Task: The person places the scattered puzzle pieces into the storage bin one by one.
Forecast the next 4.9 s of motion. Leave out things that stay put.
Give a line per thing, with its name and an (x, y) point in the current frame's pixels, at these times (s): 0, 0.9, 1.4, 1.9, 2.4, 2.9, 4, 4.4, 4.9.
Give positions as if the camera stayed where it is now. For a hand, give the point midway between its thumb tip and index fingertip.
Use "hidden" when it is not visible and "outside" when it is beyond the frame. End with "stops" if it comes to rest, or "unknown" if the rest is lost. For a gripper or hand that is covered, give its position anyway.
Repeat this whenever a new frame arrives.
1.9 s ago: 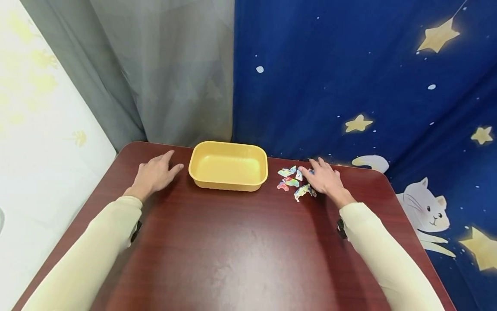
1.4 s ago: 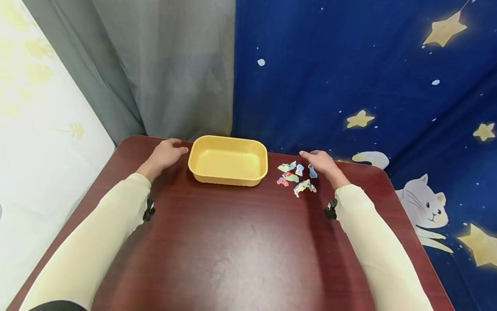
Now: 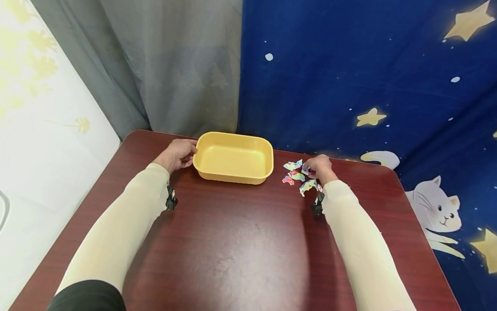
small blue and white puzzle piece: (306, 170) (306, 166) (305, 164) (295, 152) (278, 146) (267, 144) (238, 148) (230, 151) (223, 154)
right hand: (303, 167) (302, 169) (307, 162) (293, 149) (277, 143) (265, 141) (234, 145) (227, 147) (221, 150)

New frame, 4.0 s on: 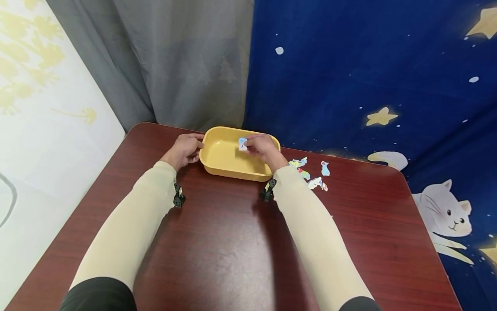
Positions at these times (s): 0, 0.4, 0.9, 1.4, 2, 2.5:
small blue and white puzzle piece: (243, 144) (235, 147) (228, 150) (223, 148) (221, 148) (218, 148)
right hand: (239, 141) (232, 144) (226, 146) (220, 144) (220, 145) (220, 149)

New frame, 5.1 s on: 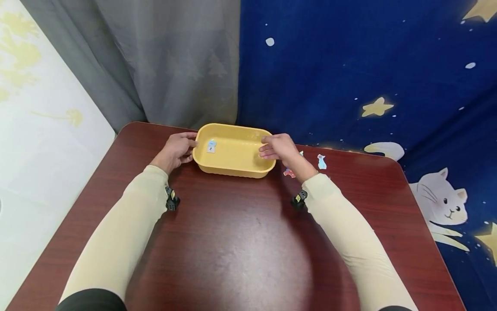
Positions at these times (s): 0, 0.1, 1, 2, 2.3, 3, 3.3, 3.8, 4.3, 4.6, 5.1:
right hand: (257, 141) (261, 141) (296, 145) (303, 161) (299, 163) (293, 166) (294, 167) (294, 167) (292, 167) (293, 165) (295, 161)

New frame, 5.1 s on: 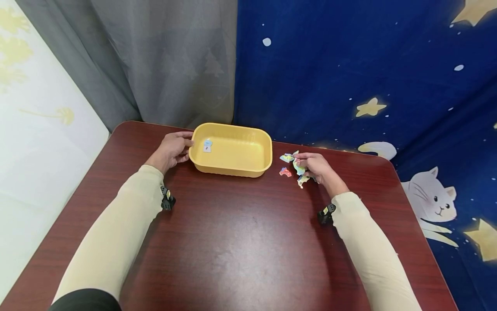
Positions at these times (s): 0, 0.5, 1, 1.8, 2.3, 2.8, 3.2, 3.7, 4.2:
green and red puzzle piece: (299, 167) (298, 164) (295, 158) (293, 160) (292, 159) (290, 159) (290, 157) (285, 148) (269, 144)
right hand: (291, 160) (293, 157) (293, 153) (289, 154) (291, 155) (290, 157) (289, 156) (283, 148) (267, 142)

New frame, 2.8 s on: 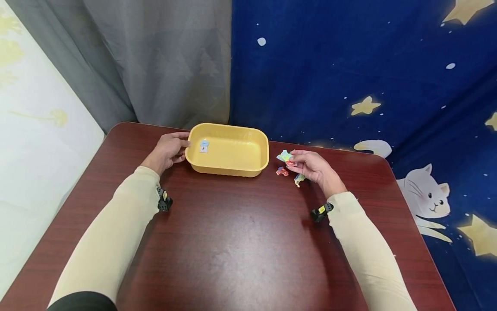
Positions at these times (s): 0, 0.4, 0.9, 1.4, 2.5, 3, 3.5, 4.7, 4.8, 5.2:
green and red puzzle piece: (287, 158) (287, 156) (282, 148) (265, 143) (237, 140) (228, 142) (218, 144) stops
right hand: (286, 156) (286, 155) (279, 147) (263, 142) (234, 138) (225, 142) (216, 142) (216, 144) (219, 143) (221, 140)

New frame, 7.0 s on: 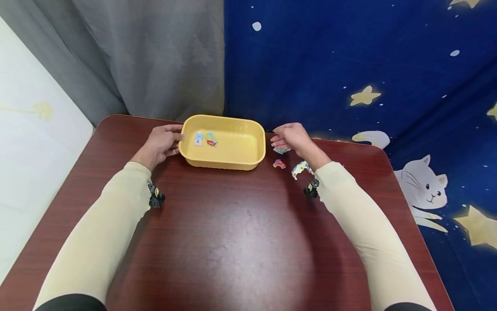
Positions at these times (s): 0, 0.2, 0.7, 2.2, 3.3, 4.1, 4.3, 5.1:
long blue, yellow and white puzzle piece: (282, 150) (282, 150) (282, 150) (284, 148) (286, 149) (295, 147) (294, 145) (273, 131)
right hand: (270, 132) (275, 136) (290, 144) (287, 143) (291, 146) (293, 139) (290, 137) (268, 122)

